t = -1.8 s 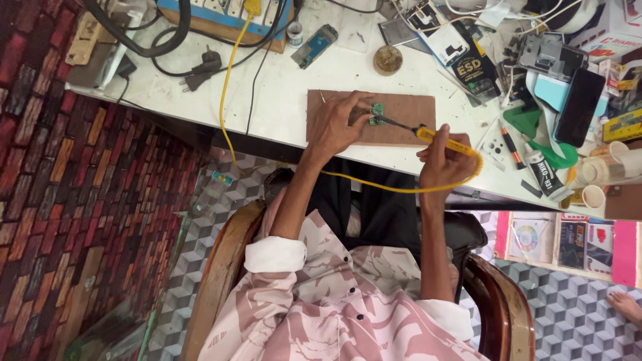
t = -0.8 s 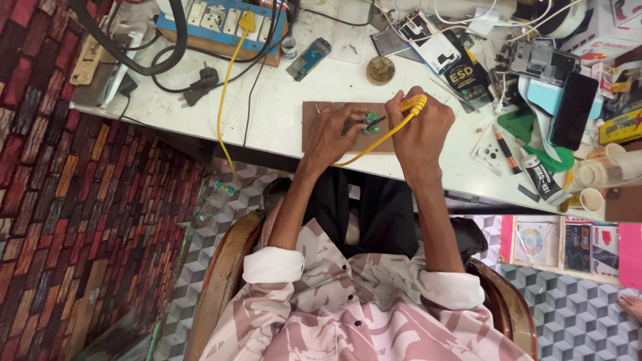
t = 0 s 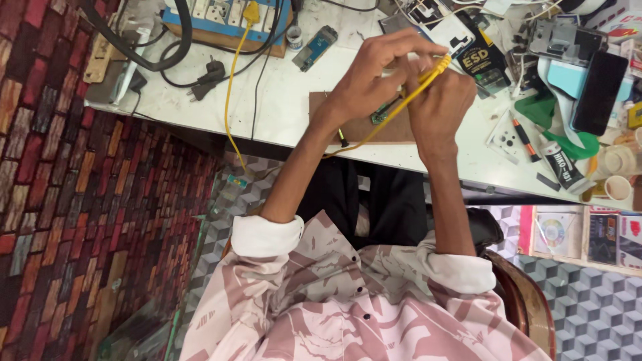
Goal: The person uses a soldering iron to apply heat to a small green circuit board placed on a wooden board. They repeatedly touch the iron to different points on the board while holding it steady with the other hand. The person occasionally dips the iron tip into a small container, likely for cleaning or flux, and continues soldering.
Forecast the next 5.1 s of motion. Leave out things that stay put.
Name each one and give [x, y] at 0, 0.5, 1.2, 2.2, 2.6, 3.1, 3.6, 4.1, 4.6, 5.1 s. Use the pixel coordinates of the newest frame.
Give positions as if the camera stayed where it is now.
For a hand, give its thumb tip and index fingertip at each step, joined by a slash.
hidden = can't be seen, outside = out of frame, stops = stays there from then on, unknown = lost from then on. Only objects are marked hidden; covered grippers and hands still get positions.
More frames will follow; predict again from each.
yellow soldering iron: [428, 75] [418, 74] [408, 62] [430, 68] [411, 66] [416, 69] [422, 68] [430, 98] [425, 102] [419, 103]
left hand: [414, 68]/[445, 50] [431, 74]/[430, 57] [424, 56]/[426, 43] [434, 65]/[436, 58] [425, 54]/[431, 48] [428, 62]/[436, 56] [428, 65]/[436, 52] [368, 107]/[371, 96] [371, 109]/[373, 104] [369, 111]/[371, 94]
right hand: [407, 64]/[419, 88] [409, 68]/[419, 82] [401, 63]/[413, 64] [405, 71]/[419, 71] [397, 79]/[421, 68] [407, 76]/[415, 75] [422, 80]/[435, 70] [416, 97]/[425, 96] [410, 102]/[419, 96] [404, 104]/[416, 98]

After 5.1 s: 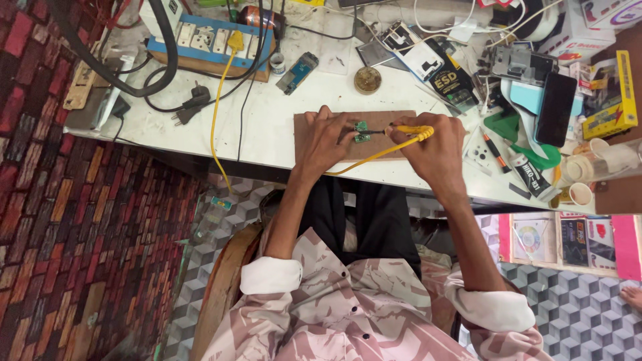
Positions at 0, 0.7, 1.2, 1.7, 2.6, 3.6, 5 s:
yellow soldering iron: [403, 129] [398, 130] [417, 131] [463, 147] [421, 103] [425, 103] [408, 108]
left hand: [356, 137]/[357, 122] [356, 138]/[356, 117] [356, 135]/[352, 118] [356, 139]/[353, 114] [356, 138]/[356, 112] [358, 142]/[380, 129] [361, 147]/[361, 119]
right hand: [389, 131]/[400, 125] [388, 131]/[395, 122] [410, 133]/[417, 126] [461, 154]/[472, 144] [430, 103]/[426, 99] [431, 105]/[430, 101] [408, 109]/[417, 103]

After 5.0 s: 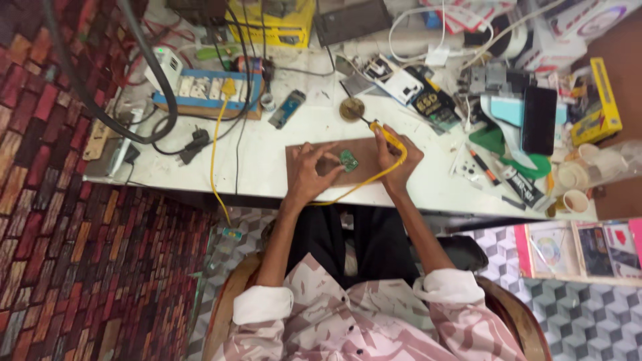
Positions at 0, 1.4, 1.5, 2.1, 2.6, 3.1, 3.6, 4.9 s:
left hand: [341, 169]/[337, 143] [339, 173]/[352, 156] [343, 173]/[348, 149] [345, 170]/[344, 150] stops

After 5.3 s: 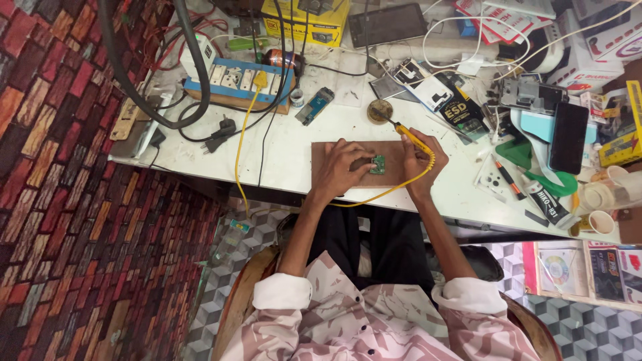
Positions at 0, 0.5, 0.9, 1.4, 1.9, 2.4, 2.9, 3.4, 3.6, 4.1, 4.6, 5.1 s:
yellow soldering iron: [403, 131] [411, 132] [410, 134] [404, 134] [407, 136] [411, 137] [407, 133] [406, 134] [406, 132] [471, 158] [441, 187] [425, 191]
small green circuit board: [377, 164] [367, 152] [367, 157] [374, 169] [376, 173] [373, 163] [375, 162] [377, 163] [375, 163] stops
left hand: [373, 166]/[373, 155] [356, 155]/[361, 146] [361, 151]/[369, 142] [369, 166]/[370, 160] [373, 171]/[373, 153] [366, 166]/[372, 157] [368, 166]/[370, 154] [371, 173]/[370, 162] [371, 170]/[370, 160] [370, 166]/[370, 155] stops
right hand: [406, 135]/[411, 128] [415, 138]/[418, 136] [414, 136]/[417, 133] [407, 137]/[410, 133] [410, 137]/[414, 135] [414, 140]/[417, 137] [410, 137]/[414, 133] [409, 139]/[414, 135] [410, 136]/[415, 132] [492, 171]/[483, 166] [468, 190]/[457, 194] [443, 190]/[439, 197]

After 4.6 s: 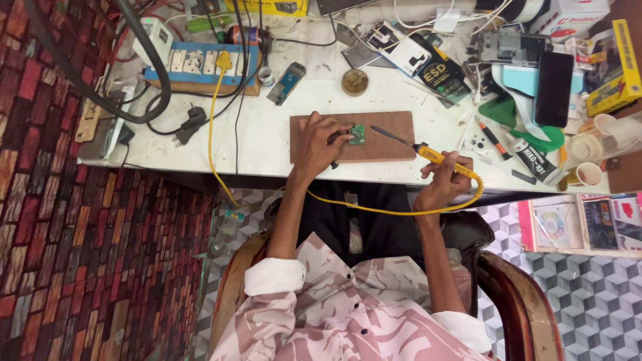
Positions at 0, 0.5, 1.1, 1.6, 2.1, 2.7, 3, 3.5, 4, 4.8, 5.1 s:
yellow soldering iron: [429, 153] [413, 159] [403, 158] [403, 157] [401, 158] [400, 159] [398, 157] [385, 128] [377, 119] [386, 124] [375, 122]
right hand: [457, 153]/[446, 160] [432, 157]/[429, 164] [420, 157]/[419, 164] [419, 156]/[416, 164] [417, 157]/[415, 165] [415, 157]/[415, 164] [412, 156]/[411, 164] [390, 113]/[400, 134] [372, 106]/[387, 119] [395, 105]/[403, 127] [382, 106]/[389, 118]

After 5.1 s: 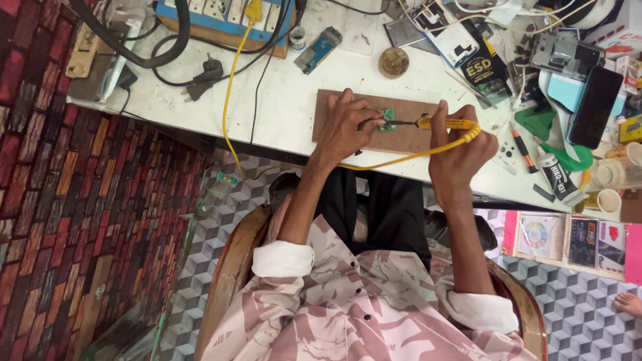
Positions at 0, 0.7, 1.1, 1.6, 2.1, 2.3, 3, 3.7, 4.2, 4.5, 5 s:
yellow soldering iron: [427, 122] [430, 112] [441, 99] [440, 98] [425, 111] [421, 112] [473, 125] [546, 191] [541, 198] [548, 205] [549, 207]
small green circuit board: [387, 120] [386, 122] [390, 125] [388, 125] [385, 122] [384, 123] [380, 126] [388, 124] [403, 120] [399, 125] [397, 122]
left hand: [380, 124]/[381, 119] [376, 116]/[379, 106] [375, 124]/[384, 119] [380, 122]/[382, 109] [378, 127]/[388, 95] [377, 128]/[379, 105] [373, 120]/[374, 104] [370, 112]/[394, 107] [400, 126]/[398, 121] [403, 132]/[400, 116] [395, 139]/[395, 121]
right hand: [441, 107]/[443, 121] [439, 93]/[446, 117] [430, 89]/[450, 105] [426, 92]/[447, 107] [427, 85]/[438, 101] [423, 89]/[437, 105] [496, 117]/[486, 130] [573, 203]/[552, 210] [560, 213]/[545, 216] [568, 219]/[552, 221] [568, 223]/[554, 223]

